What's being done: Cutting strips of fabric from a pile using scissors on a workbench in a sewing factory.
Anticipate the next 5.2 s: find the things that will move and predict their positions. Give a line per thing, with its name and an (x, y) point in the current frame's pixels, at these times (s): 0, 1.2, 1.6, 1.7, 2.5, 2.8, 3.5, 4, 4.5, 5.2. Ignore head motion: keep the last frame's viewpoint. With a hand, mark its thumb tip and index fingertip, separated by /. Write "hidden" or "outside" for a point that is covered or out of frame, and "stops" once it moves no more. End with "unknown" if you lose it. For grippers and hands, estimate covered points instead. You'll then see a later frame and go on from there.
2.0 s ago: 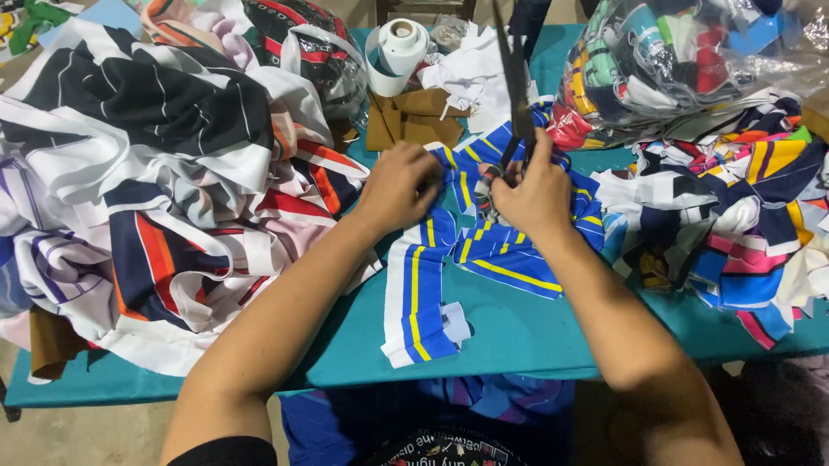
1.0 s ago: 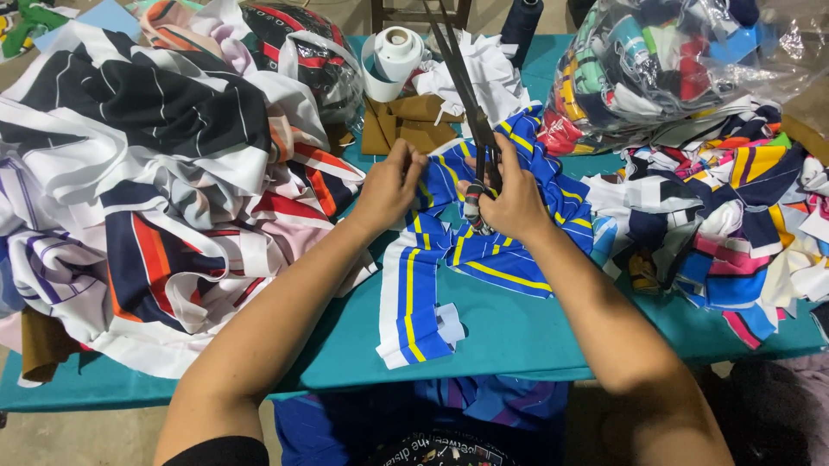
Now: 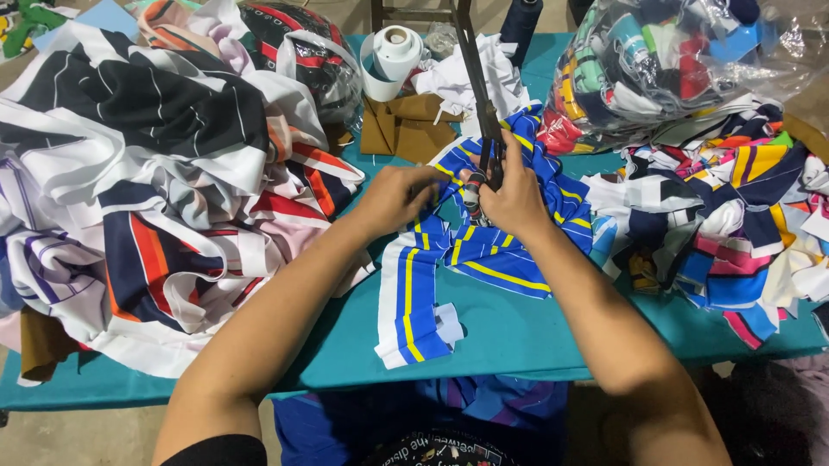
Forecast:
large black tailor's scissors: (487, 119) (487, 127) (480, 126) (481, 126) (480, 142) (490, 144) (480, 246) (483, 248) (459, 232) (450, 225)
blue fabric piece with yellow stripes: (516, 223) (514, 223) (513, 221) (512, 220) (512, 216) (514, 211) (499, 193) (503, 194) stops
blue, white and yellow fabric strip: (413, 268) (412, 268) (411, 268) (412, 268) (412, 264) (411, 260) (412, 251) stops
left hand: (438, 186)/(448, 177) (439, 198)/(456, 188) (447, 193)/(462, 186) (435, 185)/(453, 171) (425, 162)/(445, 155) (417, 173)/(451, 175) (413, 160)/(412, 119) (418, 164)/(412, 117) (424, 168)/(411, 111) (430, 183)/(412, 112)
right hand: (477, 182)/(497, 127) (467, 188)/(496, 137) (461, 188)/(487, 138) (460, 188)/(490, 134) (476, 194)/(470, 157) (493, 187)/(474, 160) (531, 280)/(473, 298) (521, 272)/(501, 332) (477, 258)/(460, 292) (446, 267)/(438, 233)

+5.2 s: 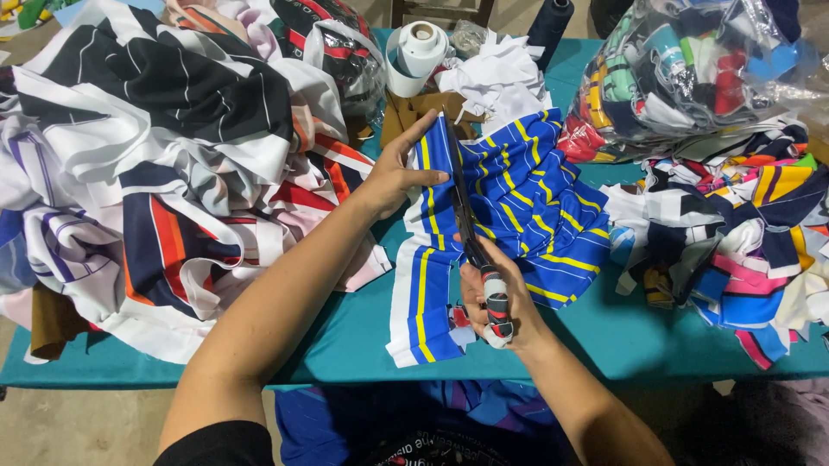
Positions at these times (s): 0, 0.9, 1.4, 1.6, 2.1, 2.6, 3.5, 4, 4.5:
large black tailor's scissors: (466, 227) (466, 223) (470, 221) (472, 221) (477, 215) (476, 216) (486, 217) (505, 183) (506, 128)
blue fabric piece with yellow stripes: (523, 205) (524, 205) (529, 205) (529, 206) (532, 206) (532, 207) (537, 208) (531, 209) (527, 225)
left hand: (449, 183)/(435, 111) (455, 189)/(440, 109) (462, 200)/(446, 118) (463, 191)/(444, 115) (464, 192)/(453, 122) (465, 199)/(455, 125) (468, 221)/(474, 141) (436, 158)/(439, 105) (462, 215)/(450, 116)
right hand: (460, 269)/(453, 234) (451, 273)/(453, 238) (458, 266)/(462, 235) (458, 264)/(459, 233) (467, 259)/(464, 229) (463, 259)/(464, 230) (470, 255)/(472, 229) (489, 244)/(514, 186) (479, 182)/(510, 127)

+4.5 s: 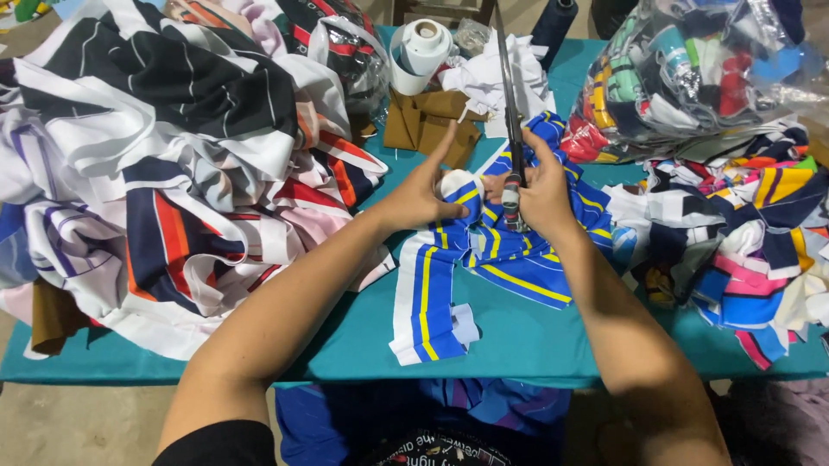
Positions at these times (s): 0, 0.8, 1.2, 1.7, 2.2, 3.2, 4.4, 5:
large black tailor's scissors: (513, 129) (551, 112) (547, 116) (537, 141) (543, 148) stops
blue fabric piece with yellow stripes: (534, 227) (542, 229) (544, 228) (584, 237) stops
blue, white and yellow fabric strip: (430, 259) (434, 255) (435, 249) (429, 248) (432, 248) (460, 208) (467, 190) (471, 163)
left hand: (468, 216)/(458, 116) (435, 173)/(455, 158) (440, 160)/(437, 145) (444, 170)/(439, 171) (484, 149)/(478, 148) (464, 108)/(454, 113) (455, 166)/(431, 121) (453, 108)/(435, 75)
right hand: (485, 183)/(517, 128) (517, 170)/(562, 114) (528, 176)/(560, 134) (538, 197)/(545, 159) (463, 196)/(495, 149) (467, 197)/(459, 172) (469, 200)/(462, 182) (476, 191)/(492, 145)

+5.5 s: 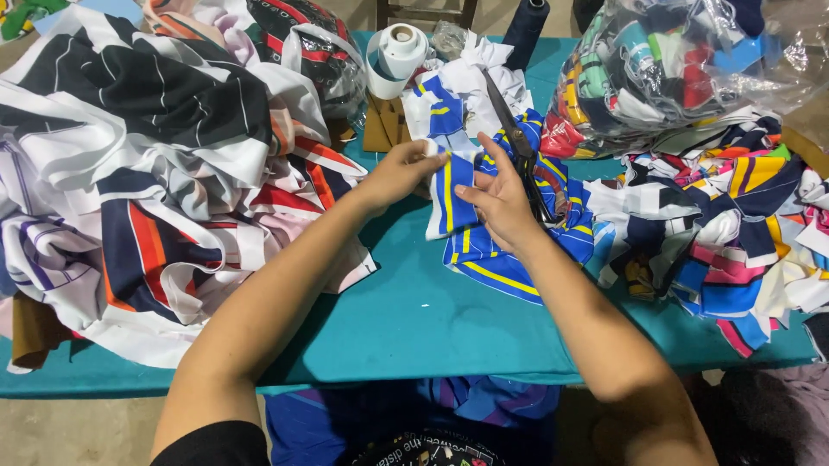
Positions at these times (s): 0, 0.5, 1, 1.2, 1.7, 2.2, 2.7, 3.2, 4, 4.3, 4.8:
blue, white and yellow fabric strip: (447, 155) (447, 159) (450, 169) (450, 176) (459, 182) (467, 193) (446, 146) (447, 146) (436, 134) (434, 135) (442, 134)
left hand: (454, 153)/(446, 171) (429, 139)/(429, 131) (449, 150)/(446, 136) (446, 140)/(443, 125) (437, 131)/(438, 125) (457, 187)/(468, 170) (436, 119)/(411, 137) (453, 153)/(459, 153) (446, 185)/(440, 123) (447, 190)/(442, 128) (451, 191)/(455, 142)
right hand: (457, 191)/(478, 136) (470, 207)/(449, 169) (467, 214)/(439, 194) (467, 215)/(438, 194) (501, 184)/(480, 175) (494, 191)/(476, 190) (472, 183)/(468, 148) (468, 189)/(469, 140) (512, 188)/(505, 148) (508, 183)/(491, 143) (463, 73)/(451, 73)

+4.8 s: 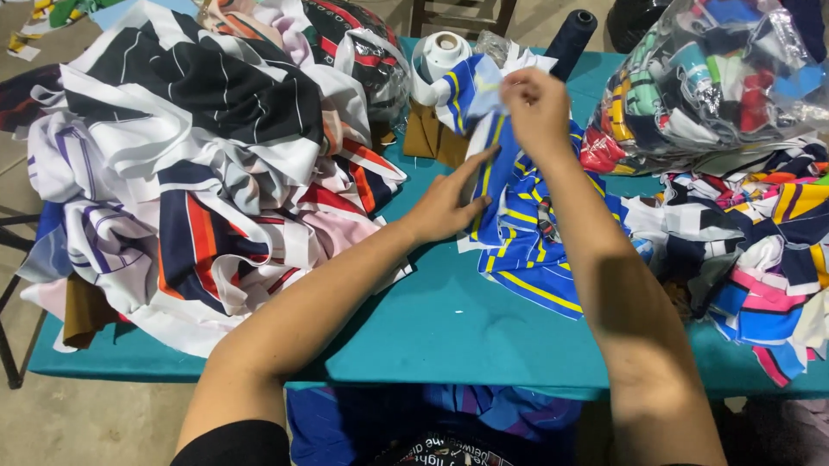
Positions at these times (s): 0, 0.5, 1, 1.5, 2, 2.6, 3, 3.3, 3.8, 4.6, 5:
large black tailor's scissors: (562, 158) (562, 158) (562, 158) (562, 158) (562, 158) (562, 158) (556, 156) (554, 155) (558, 155) (521, 144) (504, 154)
blue fabric piece with yellow stripes: (534, 239) (534, 239) (547, 233) (554, 232) stops
blue, white and yellow fabric strip: (486, 145) (483, 148) (485, 144) (479, 146) (482, 147) (478, 151) (474, 152) (472, 150) (469, 147) (475, 153) (474, 154)
left hand: (491, 202)/(499, 153) (490, 197)/(508, 199) (485, 198)/(498, 201) (484, 204)/(500, 206) (485, 203)/(498, 205) (484, 202)/(495, 204) (470, 189)/(482, 157) (471, 195)/(498, 185) (463, 207)/(483, 200) (474, 192)/(486, 150) (480, 176)/(481, 158)
right hand: (510, 86)/(498, 85) (549, 205)/(528, 177) (542, 252)/(535, 225) (587, 259)/(602, 251) (590, 211)/(574, 194) (590, 201)/(600, 187) (553, 198)/(567, 185) (551, 212)/(571, 172) (572, 195)/(574, 165) (509, 204)/(525, 165) (489, 210)/(506, 178)

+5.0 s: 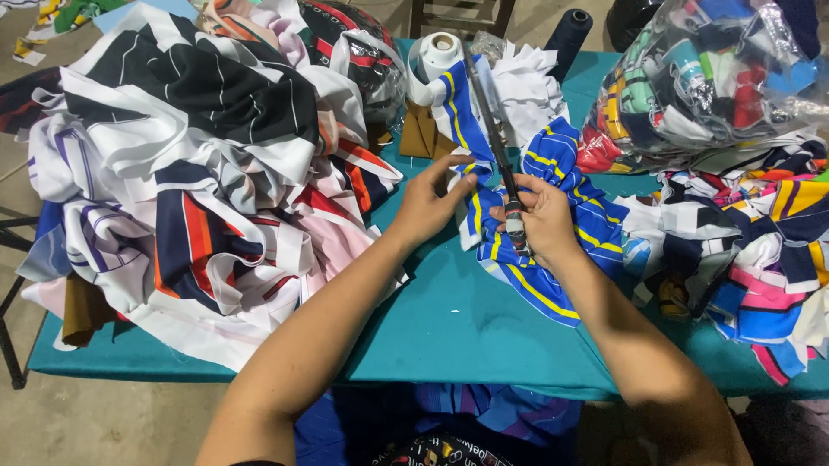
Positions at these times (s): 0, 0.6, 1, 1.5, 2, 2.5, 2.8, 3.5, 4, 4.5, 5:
large black tailor's scissors: (500, 155) (546, 145) (546, 142) (532, 137) (544, 133) (544, 138) (531, 150) (517, 275) (502, 265) (490, 251) (488, 251)
blue, white and yellow fabric strip: (470, 155) (471, 154) (472, 153) (473, 155) (473, 151) (479, 148) (476, 144) (473, 132) stops
left hand: (476, 178)/(477, 159) (479, 208)/(469, 246) (493, 189)/(478, 203) (496, 209)/(470, 151) (477, 199)/(498, 193) (484, 178)/(499, 155) (480, 178)/(491, 153) (469, 166)/(471, 135) (468, 174)/(474, 137) (474, 192)/(477, 134) (470, 202)/(476, 135)
right hand: (486, 212)/(503, 179) (509, 196)/(528, 174) (507, 196)/(529, 174) (498, 201)/(525, 172) (506, 190)/(541, 165) (515, 191)/(539, 157) (518, 196)/(525, 172) (565, 335)/(510, 302) (524, 319)/(488, 290) (495, 303)/(480, 275) (490, 303)/(478, 281)

